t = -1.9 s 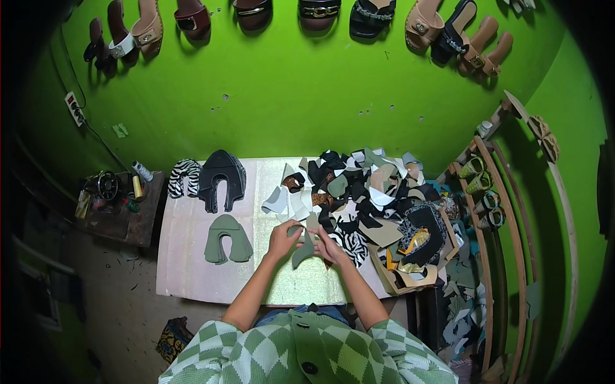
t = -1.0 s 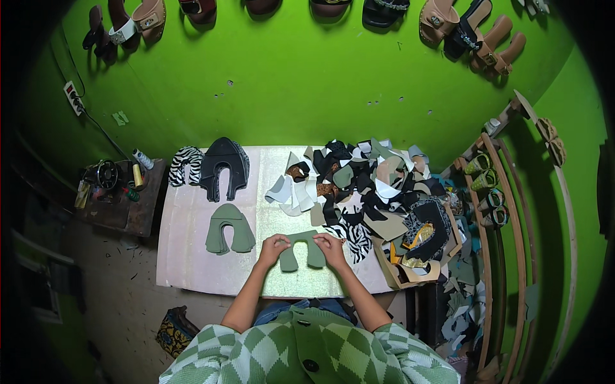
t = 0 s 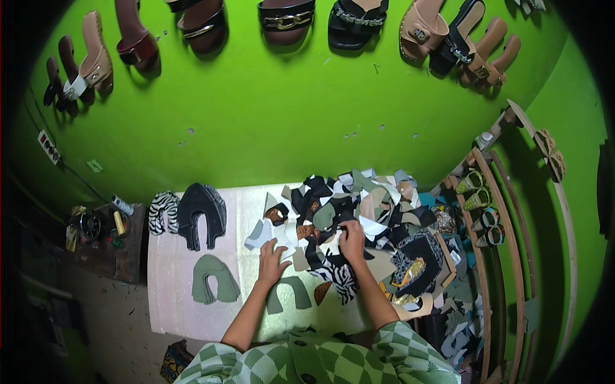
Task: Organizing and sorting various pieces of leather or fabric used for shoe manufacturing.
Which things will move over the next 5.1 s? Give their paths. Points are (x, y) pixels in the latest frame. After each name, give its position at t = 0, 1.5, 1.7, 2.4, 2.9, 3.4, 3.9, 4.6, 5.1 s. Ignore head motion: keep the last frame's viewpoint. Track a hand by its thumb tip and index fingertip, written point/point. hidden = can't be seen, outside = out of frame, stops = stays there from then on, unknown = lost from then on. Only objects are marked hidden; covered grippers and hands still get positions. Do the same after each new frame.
green leather toe cap: hidden hidden hidden (296, 245) (288, 271) (282, 271) stops
left hand: (290, 264)/(286, 249) (298, 235)/(292, 223) (296, 234)/(290, 223) (291, 245)/(291, 243) (279, 272)/(281, 269) (272, 276)/(271, 274) (272, 277)/(267, 277) (275, 292)/(275, 280) (276, 291)/(276, 280)
right hand: (346, 233)/(343, 225) (338, 206)/(337, 203) (332, 205)/(331, 201) (327, 261)/(326, 254) (294, 280)/(288, 265) (294, 272)/(296, 272) (295, 271)/(300, 271) (293, 286)/(281, 277) (298, 282)/(291, 277)

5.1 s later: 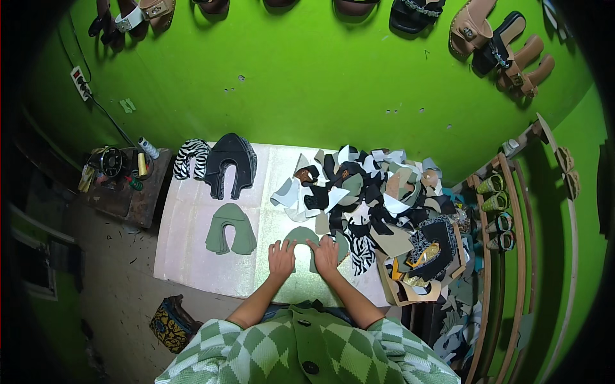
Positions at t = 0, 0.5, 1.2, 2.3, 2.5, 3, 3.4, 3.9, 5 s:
green U-shaped leather piece: (302, 244) (302, 244) (302, 244) (299, 245) (303, 241) (255, 231) (234, 222) stops
green leather toe cap: (302, 234) (302, 234) (302, 234) (298, 235) (302, 233) (255, 219) (234, 211) stops
left hand: (292, 253)/(295, 241) (298, 254)/(297, 239) (291, 242)/(287, 235) (285, 246)/(281, 244) (286, 244)/(283, 243) (242, 231)/(241, 229) (224, 219)/(223, 217) (226, 220)/(222, 219) (234, 238)/(232, 220)
right hand: (315, 248)/(309, 241) (317, 240)/(315, 236) (312, 238)/(317, 236) (313, 240)/(317, 240) (314, 238)/(316, 238) (272, 227)/(275, 227) (250, 219)/(254, 220) (252, 222)/(258, 221) (237, 237)/(239, 219)

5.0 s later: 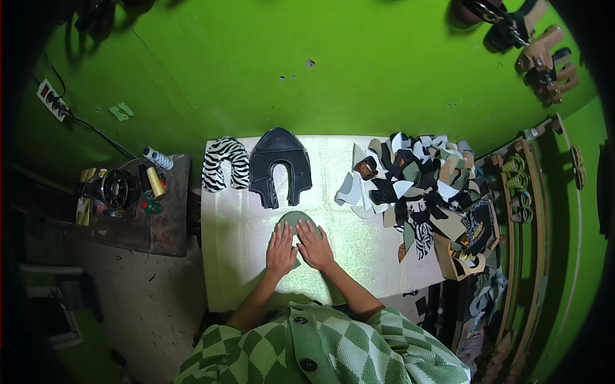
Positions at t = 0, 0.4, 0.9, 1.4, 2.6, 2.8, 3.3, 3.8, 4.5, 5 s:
green leather toe cap: (408, 235) (408, 235) (408, 235) (408, 235) (408, 235) (408, 235) (404, 234) (374, 249) (364, 249) (365, 248)
green U-shaped leather piece: (410, 173) (410, 173) (410, 173) (425, 179) (370, 259) (372, 258) (372, 258) (372, 258) (365, 256) (366, 256)
left hand: (297, 247)/(290, 227) (296, 241)/(292, 223) (366, 213)/(371, 205) (394, 190)/(391, 190) (354, 260)/(356, 250) (349, 257)/(348, 245) (357, 252)/(352, 240) (363, 247)/(360, 245) (346, 251)/(344, 248) (348, 253)/(345, 251)
right hand: (300, 245)/(299, 225) (337, 235)/(331, 227) (418, 205)/(419, 195) (420, 191)/(423, 188) (384, 260)/(382, 256) (392, 247)/(392, 242) (396, 240)/(403, 230) (372, 248)/(374, 246) stops

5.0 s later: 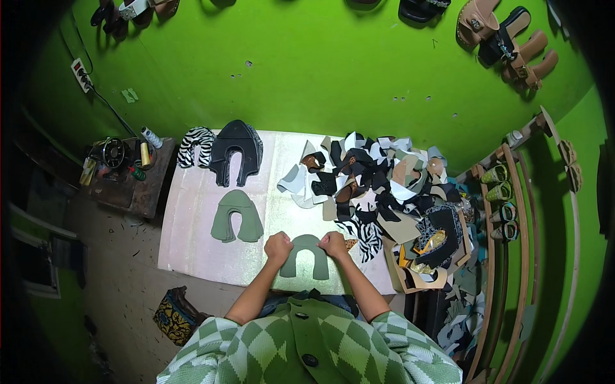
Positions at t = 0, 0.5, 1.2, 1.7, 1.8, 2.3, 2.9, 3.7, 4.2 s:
left hand: (290, 244)/(288, 241) (294, 251)/(296, 243) (296, 264)/(295, 247) (297, 263)/(299, 246) (297, 263)/(299, 245) (301, 264)/(304, 246) (300, 263)/(299, 245) (302, 246)/(300, 243) (300, 246)/(291, 238)
right hand: (317, 245)/(323, 243) (316, 251)/(314, 246) (314, 258)/(306, 246) (313, 257)/(305, 246) (314, 256)/(306, 246) (322, 254)/(315, 244) (322, 256)/(319, 244) (310, 246)/(314, 244) (309, 246)/(320, 237)

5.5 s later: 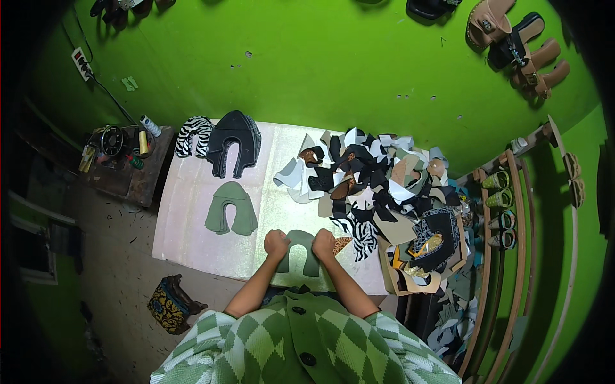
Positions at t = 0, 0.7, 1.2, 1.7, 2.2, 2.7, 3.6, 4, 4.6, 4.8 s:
green leather toe cap: (300, 236) (276, 224) (234, 195) (237, 190) (235, 189) stops
green U-shaped leather piece: (299, 245) (276, 232) (235, 204) (236, 201) stops
left hand: (290, 241)/(283, 239) (263, 226)/(262, 224) (224, 201)/(224, 198) (228, 200)/(224, 197) (226, 200)/(222, 198) (223, 202)/(222, 193) (238, 221)/(234, 199) (238, 221)/(234, 199) (237, 219)/(234, 197) (232, 214)/(229, 194)
right hand: (318, 238)/(318, 239) (292, 228)/(294, 227) (249, 202)/(251, 202) (255, 198)/(256, 197) (251, 200)/(253, 198) (248, 205)/(246, 196) (248, 212)/(245, 195) (249, 219)/(247, 210) (252, 218)/(247, 199) (254, 215)/(247, 196)

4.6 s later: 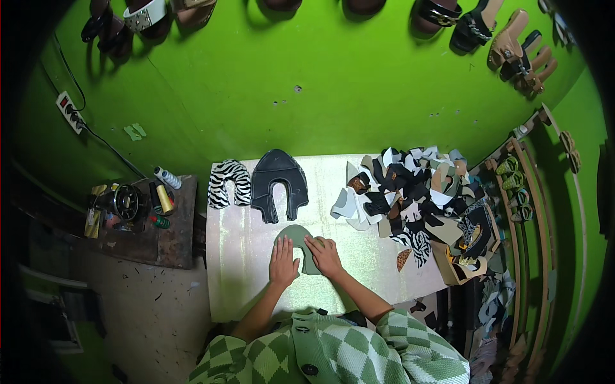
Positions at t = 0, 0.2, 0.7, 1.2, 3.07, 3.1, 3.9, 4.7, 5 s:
green leather toe cap: hidden hidden hidden hidden (429, 194) (428, 193) (366, 243) stops
left hand: (298, 260)/(290, 240) (294, 257)/(286, 239) (357, 232)/(353, 216) (393, 224)/(391, 210) (349, 271)/(338, 265) (349, 270)/(338, 265) (359, 250)/(357, 245) (353, 254)/(347, 252) (354, 256)/(354, 252)
right hand: (314, 256)/(307, 239) (319, 253)/(310, 237) (431, 212)/(435, 201) (446, 194)/(451, 184) (421, 215)/(424, 205) (423, 213)/(426, 203) (375, 246)/(376, 244) (372, 247)/(377, 245) (376, 254)/(374, 247)

